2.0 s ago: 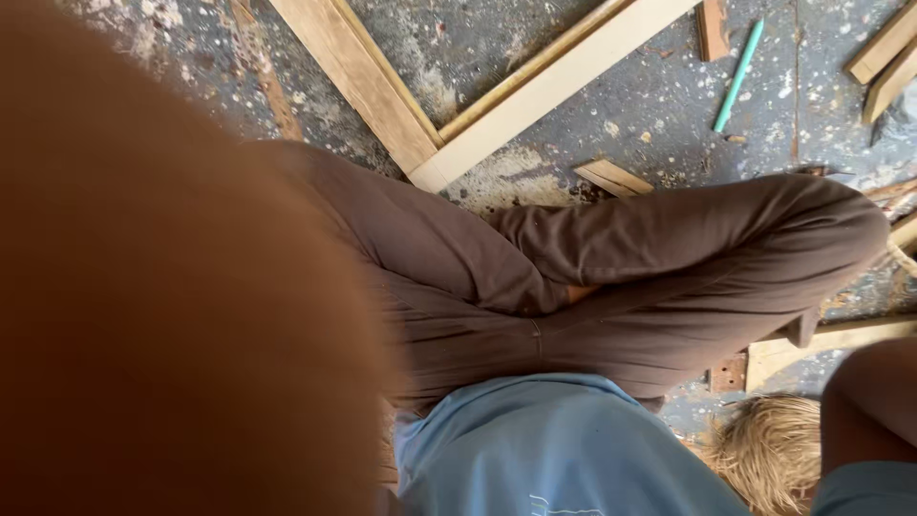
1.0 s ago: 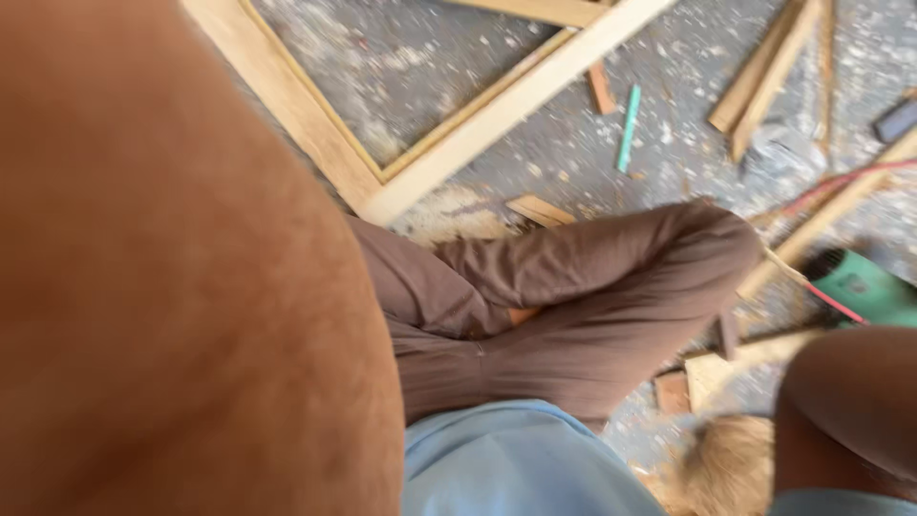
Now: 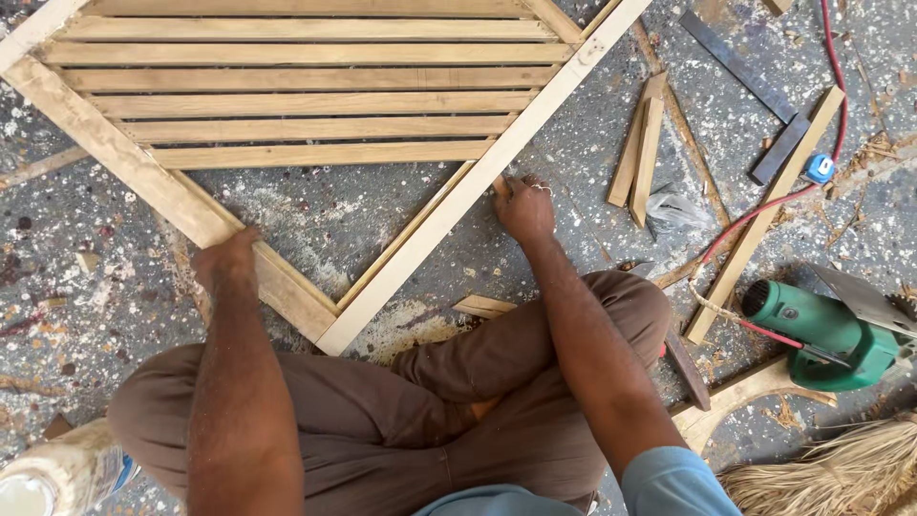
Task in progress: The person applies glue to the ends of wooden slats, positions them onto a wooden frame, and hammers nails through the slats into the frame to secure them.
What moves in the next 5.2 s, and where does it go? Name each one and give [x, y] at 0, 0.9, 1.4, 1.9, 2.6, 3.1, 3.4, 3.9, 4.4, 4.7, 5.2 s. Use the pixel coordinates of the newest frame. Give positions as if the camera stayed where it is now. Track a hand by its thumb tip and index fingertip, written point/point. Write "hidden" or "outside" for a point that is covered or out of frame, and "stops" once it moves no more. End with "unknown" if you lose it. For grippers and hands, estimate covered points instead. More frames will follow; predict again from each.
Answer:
small reddish wood block: [502, 188] [262, 189] [234, 182] [230, 183] [243, 190] stops
slatted wooden frame: [322, 93] [343, 57] [361, 73] [359, 82] [363, 97] stops
left hand: [259, 228]/[229, 252] [192, 222]/[257, 243] [210, 229]/[261, 254] [202, 233]/[257, 253] [206, 225]/[191, 240] [371, 228]/[360, 239] [487, 250]/[480, 248] [655, 228]/[647, 232] [657, 221]/[649, 223] [651, 232]/[644, 224] [661, 228]/[649, 219]
right hand: [497, 190]/[507, 171] [277, 205]/[269, 177] [260, 195]/[240, 176] [243, 194]/[232, 175] [414, 230]/[414, 214] [693, 252]/[698, 241] [673, 229]/[680, 219] [670, 250]/[688, 241] [670, 255]/[689, 246] [674, 250]/[692, 239] [680, 248]/[698, 234]

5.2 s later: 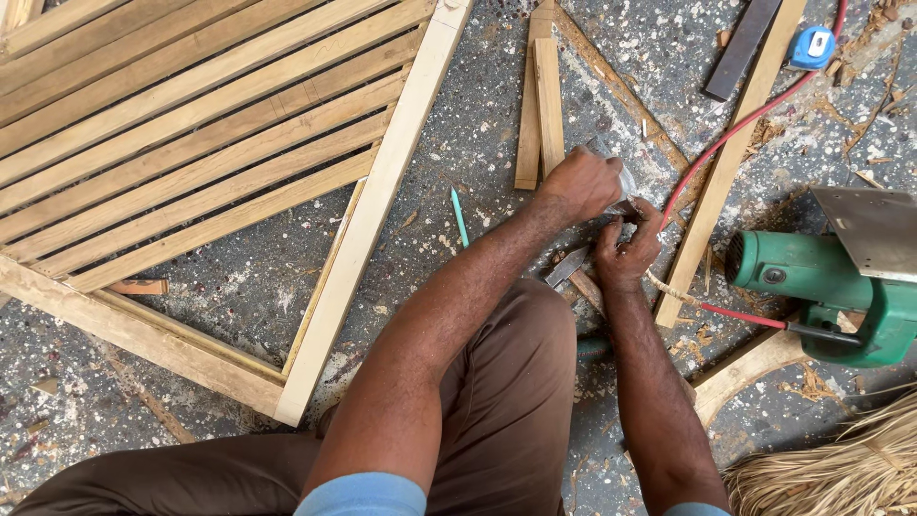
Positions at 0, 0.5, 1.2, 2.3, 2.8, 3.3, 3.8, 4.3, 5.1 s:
wooden-handled hammer: [585, 284] [585, 284] [585, 284] hidden hidden hidden [301, 317] [315, 317] [311, 341]
small metal nail: hidden [549, 154] [464, 157] hidden hidden [100, 269] [106, 275] [105, 279] [102, 285]
left hand: [605, 186]/[587, 178] [554, 158]/[552, 157] [465, 161]/[463, 149] [196, 215]/[192, 207] [59, 292]/[46, 293] [104, 268]/[96, 272] [107, 275]/[102, 276] [105, 278]/[97, 279] [105, 287]/[94, 286]
right hand: [622, 211]/[637, 191] [622, 215]/[639, 193] [624, 215]/[639, 194] [639, 230]/[662, 209] [605, 276]/[621, 271] [512, 244]/[516, 231] [323, 353]/[329, 334] [333, 356]/[339, 340] [317, 377]/[332, 357]

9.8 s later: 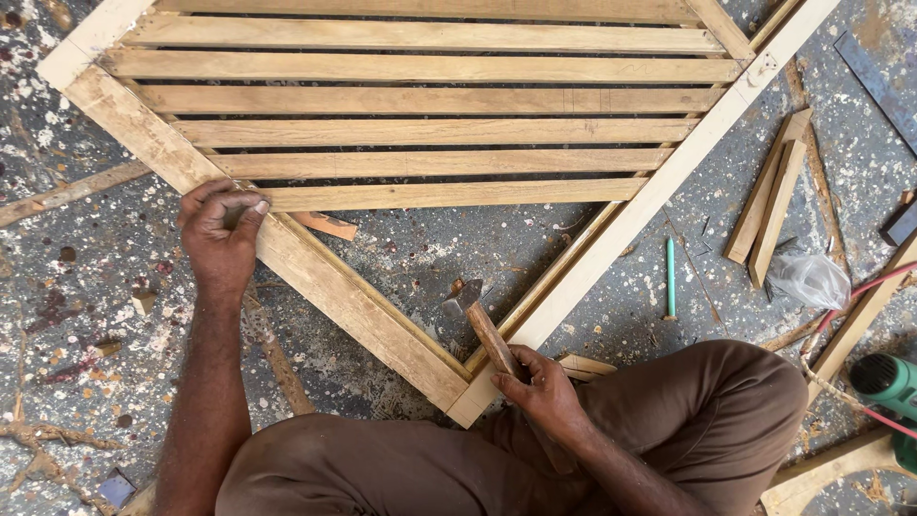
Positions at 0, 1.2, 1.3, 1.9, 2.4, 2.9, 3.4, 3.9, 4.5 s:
wooden-handled hammer: [487, 334] [489, 332] [490, 331] [497, 326] [496, 317] [407, 231] [340, 194] [334, 199] [347, 190]
small metal nail: [265, 205] [267, 202] [268, 201] [272, 196] stops
left hand: [264, 206]/[257, 201] [266, 204]/[259, 199] [268, 203]/[260, 199] [271, 197]/[267, 195] [275, 194]/[270, 194] [283, 195]/[273, 193] [279, 199]/[256, 180] [280, 194]/[259, 176] [279, 193]/[250, 170]
right hand: [495, 378]/[500, 361] [497, 376]/[501, 357] [499, 376]/[502, 355] [504, 371]/[504, 357] [499, 372]/[505, 345] [416, 272]/[430, 241] [364, 235]/[369, 190] [365, 233]/[360, 199] [370, 229]/[367, 192]

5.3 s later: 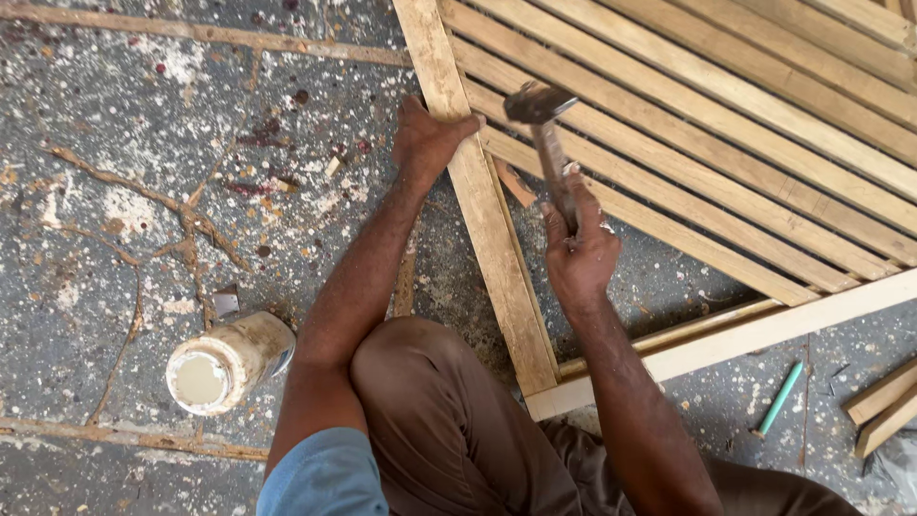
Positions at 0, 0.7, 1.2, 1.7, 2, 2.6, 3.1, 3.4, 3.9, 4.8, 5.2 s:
wooden-handled hammer: [552, 158] [552, 159] [524, 172] [552, 156] [543, 157] [536, 157] [566, 151] [605, 220] [657, 411] [616, 348] [633, 384]
left hand: [480, 122]/[413, 101] [484, 123]/[407, 100] [483, 122]/[411, 99] [486, 121]/[410, 100] [487, 118]/[410, 96] [488, 116]/[414, 93] [490, 117]/[420, 96] [485, 117]/[437, 100] [575, 148]/[570, 140] [795, 372]/[814, 373] [592, 134]/[605, 131]
right hand: [547, 206]/[565, 174] [544, 202]/[559, 174] [540, 207]/[553, 177] [546, 202]/[564, 168] [547, 202]/[562, 172] [551, 205]/[556, 173] [556, 190]/[569, 163] [601, 270]/[627, 236] [641, 431]/[662, 395] [596, 420]/[607, 395] [619, 421]/[634, 382]

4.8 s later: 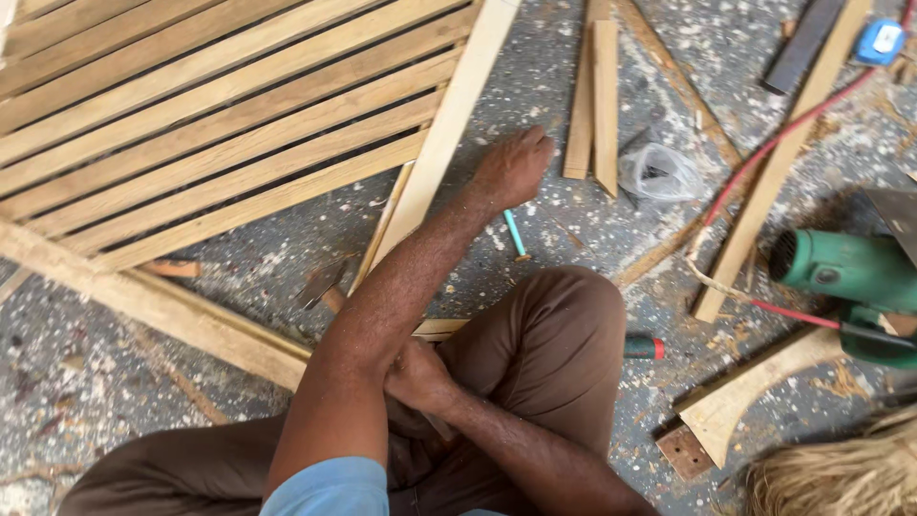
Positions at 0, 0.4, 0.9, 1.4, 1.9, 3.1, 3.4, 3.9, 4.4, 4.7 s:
wooden-handled hammer: [337, 301] [379, 312] [397, 302] [380, 294] [388, 294] [147, 226] [129, 236] [136, 229] [67, 227] [107, 234]
left hand: [530, 167]/[540, 155] [160, 183]/[155, 177] [114, 237]/[105, 242] [127, 242]/[120, 244] [129, 240]/[122, 243] [131, 240]/[85, 231] [128, 243]/[88, 229] [135, 236]/[90, 227] [156, 250]/[69, 258] [176, 249]/[90, 249]
right hand: [366, 365]/[371, 336] [379, 352]/[391, 305] [399, 343]/[413, 295] [387, 337]/[397, 292] [393, 335]/[407, 293] [194, 246]/[162, 216] [178, 252]/[140, 224] [186, 243]/[153, 218] [131, 247]/[79, 224] [154, 246]/[117, 223]

